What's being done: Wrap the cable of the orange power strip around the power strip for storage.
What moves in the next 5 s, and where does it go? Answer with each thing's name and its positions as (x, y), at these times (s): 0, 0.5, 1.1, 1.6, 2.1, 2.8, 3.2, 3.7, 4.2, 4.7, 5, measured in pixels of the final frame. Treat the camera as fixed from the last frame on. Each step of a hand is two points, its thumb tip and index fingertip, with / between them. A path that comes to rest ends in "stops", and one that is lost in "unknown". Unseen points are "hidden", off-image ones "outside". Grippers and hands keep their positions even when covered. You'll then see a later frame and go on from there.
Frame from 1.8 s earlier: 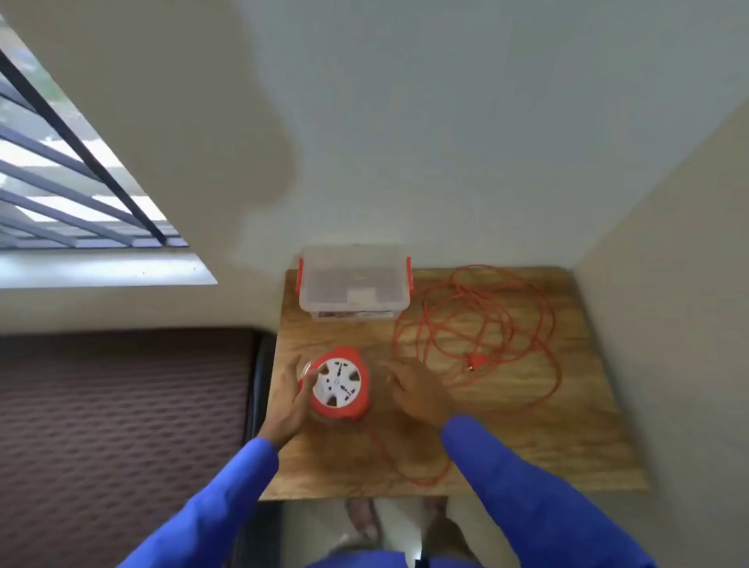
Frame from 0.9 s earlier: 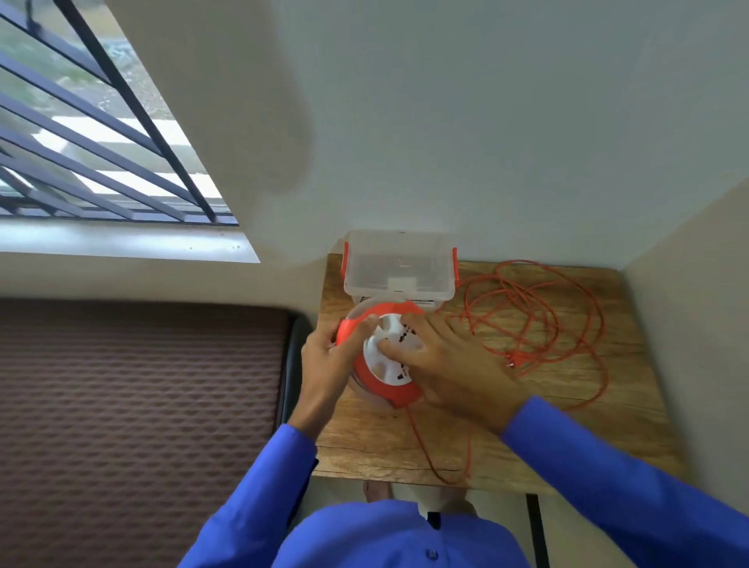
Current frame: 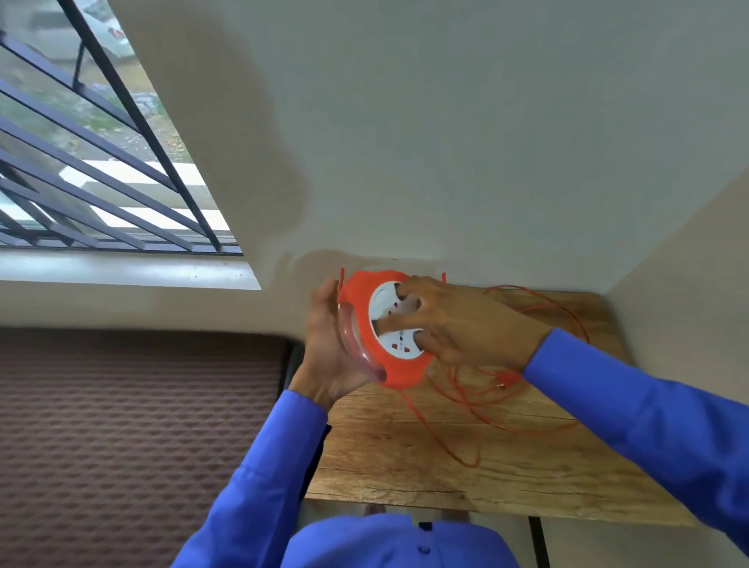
orange round power strip reel with cable: (386, 328) (386, 312) (377, 320) (372, 310) (398, 321) (390, 320) (386, 311) (386, 320) (385, 328) (378, 318) (386, 325)
left hand: (346, 276)/(407, 285) (374, 278)/(412, 275) (337, 283)/(396, 281) (348, 279)/(392, 271) (380, 286)/(421, 285) (369, 280)/(407, 285) (358, 278)/(397, 276) unknown
right hand: (417, 334)/(372, 324) (387, 269)/(423, 309) (404, 333)/(364, 305) (397, 293)/(398, 287) (395, 279)/(427, 313) (405, 335)/(386, 293) (408, 289)/(421, 301) unknown

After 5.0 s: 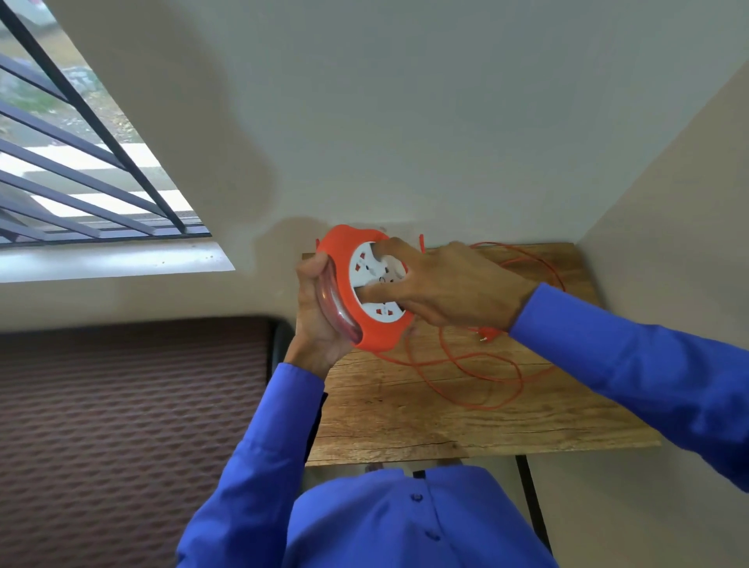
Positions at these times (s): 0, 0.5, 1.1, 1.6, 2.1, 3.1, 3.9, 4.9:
orange round power strip reel with cable: (365, 287) (366, 276) (393, 284) (384, 285) (374, 275) (365, 270) (442, 243) (467, 240)
left hand: (337, 245)/(384, 250) (358, 252)/(388, 250) (391, 259)/(425, 249) (355, 245)/(413, 243) (360, 244)/(393, 240) (350, 241)/(384, 243) (460, 200)/(479, 206) (486, 194)/(503, 200)
right hand: (395, 296)/(358, 290) (388, 254)/(395, 257) (390, 247)/(417, 282) (408, 295)/(372, 276) (392, 249)/(401, 265) (394, 278)/(361, 258) (461, 261)/(431, 243) (478, 253)/(448, 235)

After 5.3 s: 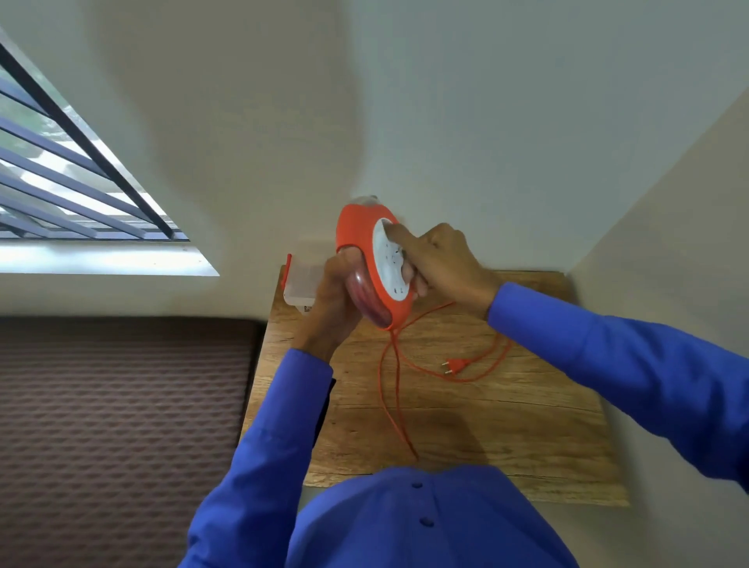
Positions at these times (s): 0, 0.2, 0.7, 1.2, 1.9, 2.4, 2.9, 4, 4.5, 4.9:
orange round power strip reel with cable: (376, 265) (352, 258) (349, 270) (330, 269) (359, 276) (367, 279) (367, 277) (362, 271) (387, 264) (355, 270)
left hand: (373, 236)/(414, 233) (345, 222)/(392, 222) (328, 239)/(382, 236) (295, 230)/(357, 228) (344, 244)/(380, 233) (347, 243)/(398, 241) (359, 250)/(395, 247) (346, 237)/(390, 230) (400, 249)/(391, 232) (336, 234)/(379, 231)
right hand: (386, 224)/(405, 280) (372, 248)/(371, 232) (352, 277)/(350, 235) (359, 276)/(334, 241) (369, 234)/(389, 288) (396, 289)/(365, 261) (389, 264)/(380, 250) (395, 287)/(372, 259) (394, 223)/(404, 275) (386, 280)/(355, 257)

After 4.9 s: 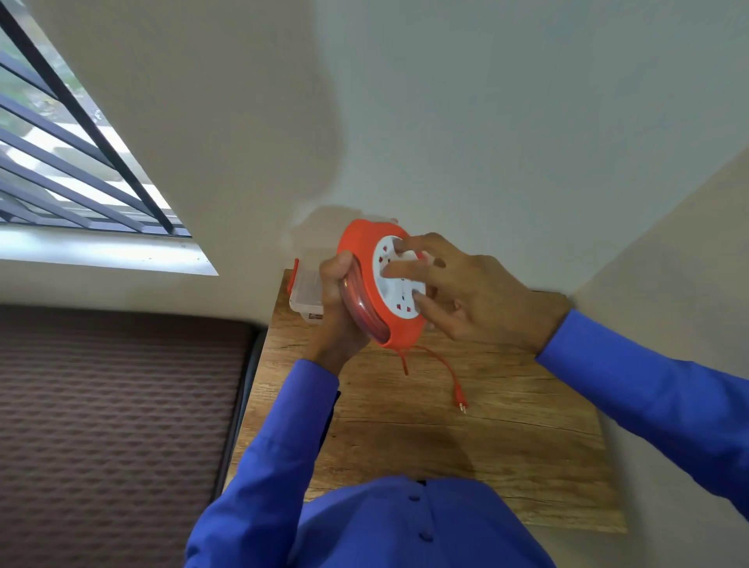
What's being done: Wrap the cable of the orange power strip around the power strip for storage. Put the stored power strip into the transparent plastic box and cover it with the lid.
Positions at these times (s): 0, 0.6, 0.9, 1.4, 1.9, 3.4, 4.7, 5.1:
orange round power strip reel with cable: (383, 283) (393, 276) (371, 284) (379, 288) (399, 283) (423, 347) (431, 347) (416, 367)
transparent plastic box lid: (311, 281) (311, 281) (311, 281) (311, 281) (311, 281) (338, 252) (318, 294) (265, 259)
left hand: (385, 250)/(411, 246) (407, 270)/(412, 253) (367, 259)/(409, 241) (374, 250)/(419, 248) (426, 311)/(392, 222) (293, 273)/(291, 283) (273, 282)/(279, 290) (283, 297)/(293, 297)
right hand: (414, 296)/(385, 270) (411, 241)/(417, 305) (407, 292)/(389, 260) (401, 312)/(376, 271) (402, 250)/(410, 288) (399, 273)/(395, 282) (433, 337)/(460, 322) (416, 364)/(425, 355)

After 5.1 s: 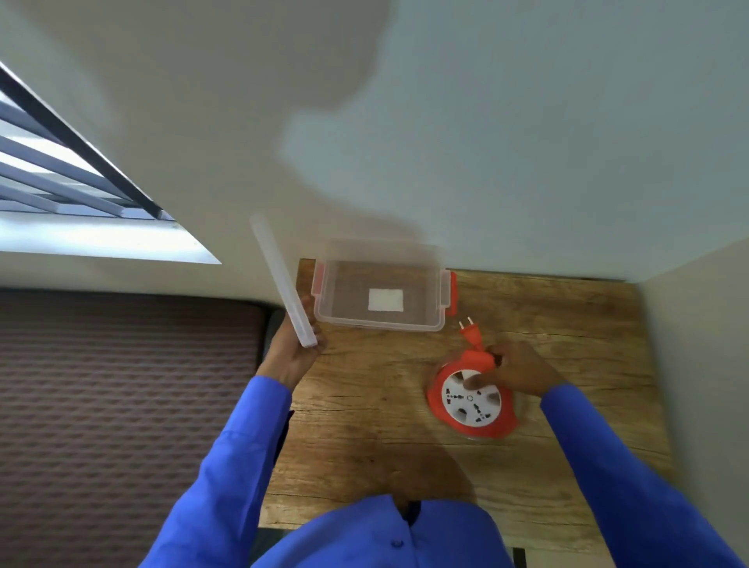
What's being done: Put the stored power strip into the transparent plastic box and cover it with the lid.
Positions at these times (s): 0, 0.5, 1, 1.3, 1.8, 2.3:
orange round power strip reel with cable: (472, 396) (388, 278) (377, 289) stops
transparent plastic box lid: (284, 281) (293, 273) (301, 283) (360, 261) (389, 274) (388, 276)
left hand: (305, 306)/(316, 303) (294, 302)/(311, 303) (303, 297)/(321, 295) (291, 277)/(302, 282) (335, 277)/(327, 276) (337, 281)/(327, 285)
right hand: (468, 387)/(476, 371) (405, 306)/(412, 283) (401, 305)/(403, 300) (446, 268)/(424, 278) (451, 298)/(450, 303) (446, 303)/(445, 297)

